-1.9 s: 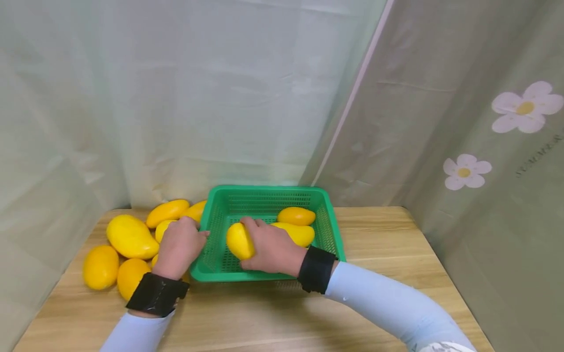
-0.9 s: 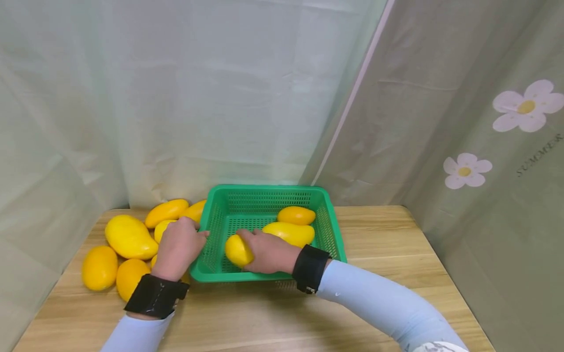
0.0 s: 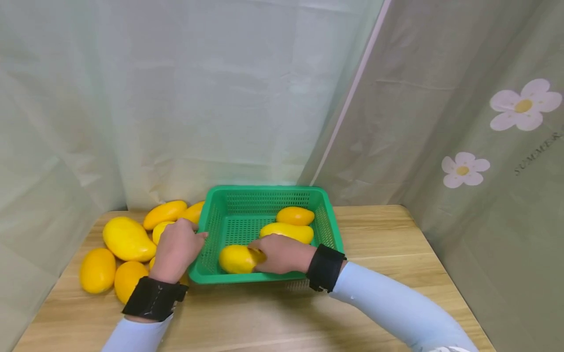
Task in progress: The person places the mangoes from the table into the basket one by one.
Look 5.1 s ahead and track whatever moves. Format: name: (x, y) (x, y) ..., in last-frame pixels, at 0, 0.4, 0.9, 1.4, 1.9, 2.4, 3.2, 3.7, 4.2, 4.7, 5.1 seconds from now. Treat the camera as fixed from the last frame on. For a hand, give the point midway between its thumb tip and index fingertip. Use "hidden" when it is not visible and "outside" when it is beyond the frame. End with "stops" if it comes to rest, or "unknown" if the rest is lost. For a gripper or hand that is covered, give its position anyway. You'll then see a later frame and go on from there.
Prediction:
small orange-yellow mango: (167, 272) (167, 272) (167, 272) (167, 272) (167, 272) (167, 272) (176, 272) (175, 273) (168, 266) (178, 221) (213, 205)
left hand: (194, 237) (193, 237) (194, 237) (193, 237) (193, 235) (167, 237) (169, 270) (169, 266) (154, 255) (169, 214) (203, 204)
right hand: (240, 260) (264, 237) (306, 208) (321, 223) (322, 225) (320, 223) stops

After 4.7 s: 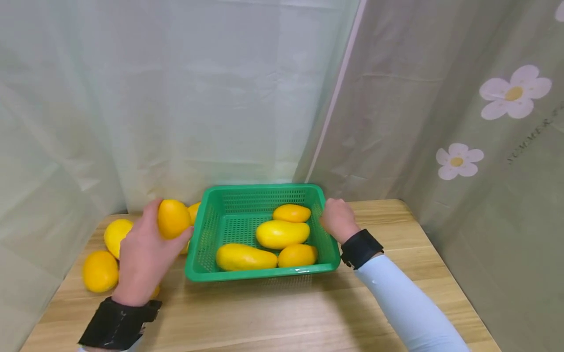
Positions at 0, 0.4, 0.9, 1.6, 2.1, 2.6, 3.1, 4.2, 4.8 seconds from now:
small orange-yellow mango: (173, 221) (207, 204) (236, 209) (237, 231) (238, 234) (238, 234) (237, 233) stops
large plump yellow mango: (123, 238) (123, 238) (123, 238) (123, 238) (123, 238) (123, 238) (123, 238) (123, 238) (134, 244)
left hand: (164, 215) (197, 204) (228, 211) (227, 230) (233, 232) (229, 232) (227, 230) (145, 208) (122, 227)

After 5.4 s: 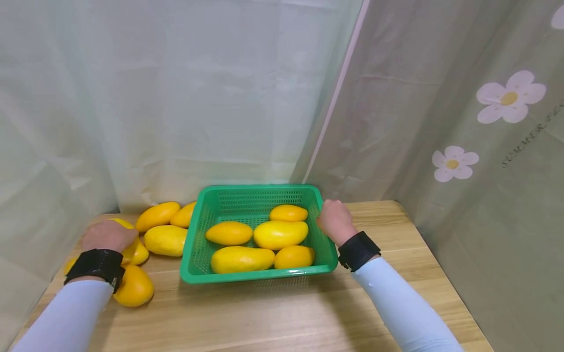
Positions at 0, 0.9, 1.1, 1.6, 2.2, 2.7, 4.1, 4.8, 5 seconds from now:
large plump yellow mango: (124, 242) (123, 240) (122, 232) (125, 207) (140, 186) (178, 170) (243, 199) (243, 208) (244, 215)
left hand: (115, 237) (111, 235) (108, 227) (107, 202) (125, 180) (165, 171) (233, 196) (233, 203) (230, 205)

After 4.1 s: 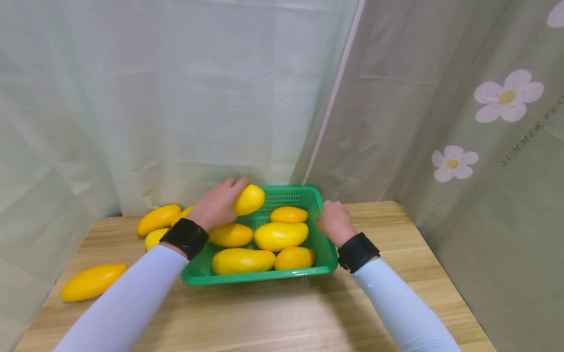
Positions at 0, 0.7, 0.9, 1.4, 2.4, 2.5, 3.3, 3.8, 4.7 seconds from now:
large plump yellow mango: (243, 200) (243, 209) (244, 216) stops
curved yellow mango: (160, 240) (160, 240) (160, 240) (160, 240) (160, 240) (160, 240) (174, 244) (177, 244) (176, 232)
left hand: (233, 198) (234, 204) (231, 207) (229, 210) (174, 214) (172, 227) (165, 245) (168, 246) (156, 236)

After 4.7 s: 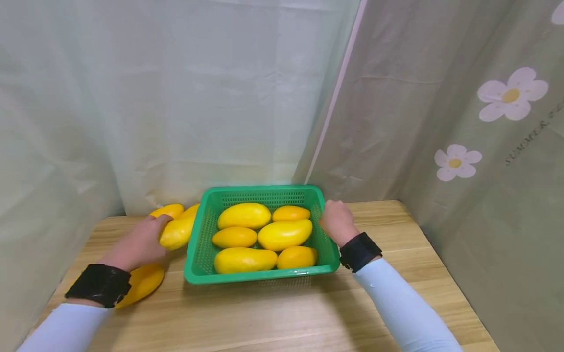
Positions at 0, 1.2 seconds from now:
curved yellow mango: (179, 231) (201, 193)
left hand: (159, 235) (178, 199)

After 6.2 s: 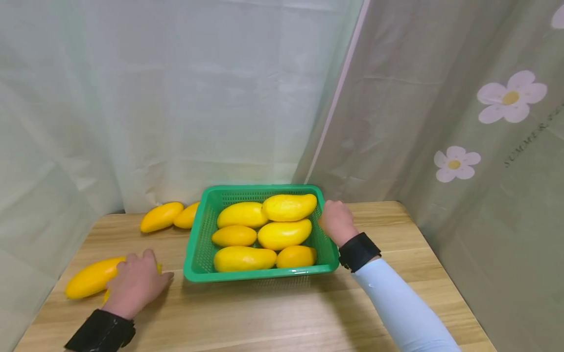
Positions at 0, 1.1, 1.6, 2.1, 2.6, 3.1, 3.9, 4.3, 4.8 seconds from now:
long orange-yellow mango: (132, 286) (150, 287) (152, 281) (155, 248) (188, 210) (221, 196) (237, 201) stops
left hand: (151, 270) (146, 277) (148, 266) (152, 239) (183, 207) (216, 196) (233, 201) (230, 197) (228, 198)

